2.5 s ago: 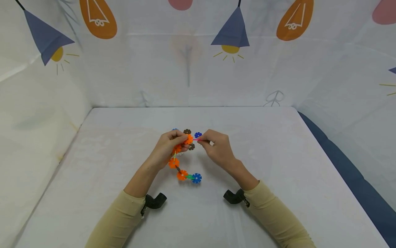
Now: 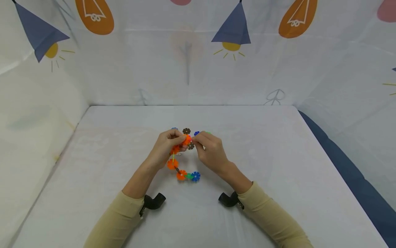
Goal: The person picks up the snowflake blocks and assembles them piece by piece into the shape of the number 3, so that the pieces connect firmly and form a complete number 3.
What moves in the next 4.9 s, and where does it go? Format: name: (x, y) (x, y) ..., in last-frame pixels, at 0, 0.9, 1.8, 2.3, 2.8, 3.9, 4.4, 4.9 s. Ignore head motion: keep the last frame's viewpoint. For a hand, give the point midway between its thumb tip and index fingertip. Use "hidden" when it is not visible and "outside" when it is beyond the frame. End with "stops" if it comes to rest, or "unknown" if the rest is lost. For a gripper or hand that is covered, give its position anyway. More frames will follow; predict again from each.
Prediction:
chain of connected snowflake blocks: (173, 163) (182, 166) (172, 163) stops
pink snowflake block: hidden hidden hidden hidden (189, 145) (193, 143) (195, 137) (194, 134)
brown snowflake block: (191, 146) (191, 146) (191, 146) (191, 146) (194, 152) (198, 154) stops
right hand: (193, 142) (194, 139) (188, 140) (187, 142) (190, 147) (193, 147) (194, 139) (193, 133)

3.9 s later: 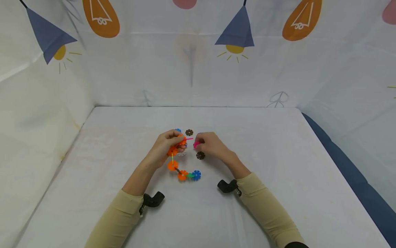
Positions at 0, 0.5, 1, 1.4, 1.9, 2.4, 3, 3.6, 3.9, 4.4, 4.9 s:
pink snowflake block: (196, 145) (198, 139) (196, 136) (196, 135) (195, 136) (194, 137) (195, 137) (195, 140) (195, 140) (195, 139) (198, 137)
right hand: (196, 148) (197, 140) (196, 134) (196, 134) (195, 134) (194, 134) (195, 136) (195, 138) (194, 138) (195, 137) (198, 135)

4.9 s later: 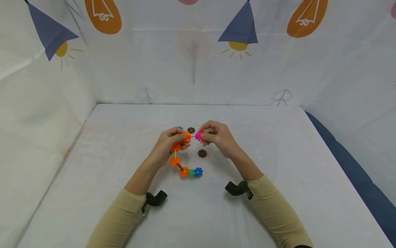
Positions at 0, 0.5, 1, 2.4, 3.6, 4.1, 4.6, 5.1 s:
chain of connected snowflake blocks: (176, 160) (173, 156) (171, 158) (167, 162) (169, 163) stops
pink snowflake block: (193, 136) (194, 135) (194, 140) (193, 151) (196, 152) stops
pink snowflake block: (200, 136) (200, 136) (200, 143) (199, 155) (201, 155) stops
brown snowflake block: (202, 154) (202, 154) (202, 154) (202, 154) hidden (205, 145) (198, 146) (202, 144)
left hand: (186, 136) (185, 135) (186, 138) (186, 146) stops
right hand: (200, 134) (201, 134) (201, 140) (201, 155) (202, 158) (201, 150) (197, 144) (196, 146)

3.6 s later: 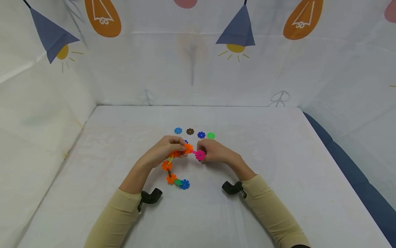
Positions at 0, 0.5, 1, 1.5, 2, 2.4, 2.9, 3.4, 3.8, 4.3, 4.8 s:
chain of connected snowflake blocks: (168, 164) (169, 165) (170, 164) (171, 165) (172, 161) (174, 144) (179, 125) (180, 115) (171, 119) (164, 124) (160, 124)
pink snowflake block: (194, 152) (194, 151) (195, 150) (197, 152) (197, 152) (200, 142) (205, 133) (205, 130) (195, 135) (190, 139) (185, 138)
pink snowflake block: (200, 156) (200, 153) (200, 152) (201, 155) (203, 156) (204, 148) (206, 139) (205, 137) (195, 141) (190, 145) (185, 145)
brown snowflake block: hidden (203, 145) (196, 146) (200, 144) (204, 142) (207, 141) (211, 135) (211, 132) (207, 132) (202, 131) (197, 130)
left hand: (185, 149) (185, 147) (185, 147) (187, 149) (188, 146) (182, 133) (175, 126) (193, 134) (191, 132) (186, 134) (182, 134)
right hand: (200, 159) (200, 151) (195, 145) (194, 147) (195, 147) (200, 135) (207, 126) (209, 123) (200, 129) (195, 133) (200, 127)

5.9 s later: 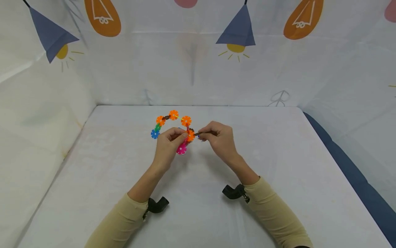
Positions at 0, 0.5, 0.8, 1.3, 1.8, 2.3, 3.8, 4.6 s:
chain of connected snowflake blocks: (174, 116) (173, 116) (173, 114) (169, 116) (167, 116) (168, 121) (164, 131) (164, 130)
pink snowflake block: (181, 149) (180, 150) (179, 148) (182, 147) (180, 147) (185, 150) (189, 154) (189, 153)
dark blue snowflake block: (201, 135) (201, 135) (201, 135) (201, 135) (201, 135) (201, 135) (203, 138) (206, 124)
right hand: (199, 134) (197, 136) (195, 136) (200, 131) (204, 134) (202, 136) (204, 138) (207, 122)

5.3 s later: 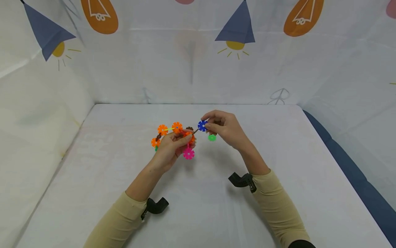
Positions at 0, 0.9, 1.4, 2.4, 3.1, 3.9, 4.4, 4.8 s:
chain of connected snowflake blocks: (165, 130) (164, 128) (162, 126) (162, 126) (171, 128) (173, 146) (175, 148) (180, 152)
pink snowflake block: (189, 147) (188, 149) (186, 147) (186, 147) (193, 144) (189, 159) stops
pink snowflake block: (189, 154) (187, 155) (184, 153) (185, 153) (193, 150) (191, 166) stops
brown snowflake block: (196, 132) (196, 135) (194, 135) (194, 134) (198, 132) (190, 146) stops
dark blue snowflake block: (202, 126) (202, 130) (200, 131) (199, 130) (203, 126) (194, 140) stops
left hand: (192, 136) (193, 138) (191, 137) (190, 136) (192, 144) (188, 146) (190, 147) (189, 144)
right hand: (204, 124) (202, 127) (200, 129) (199, 128) (205, 124) (196, 137) (195, 138) (196, 134)

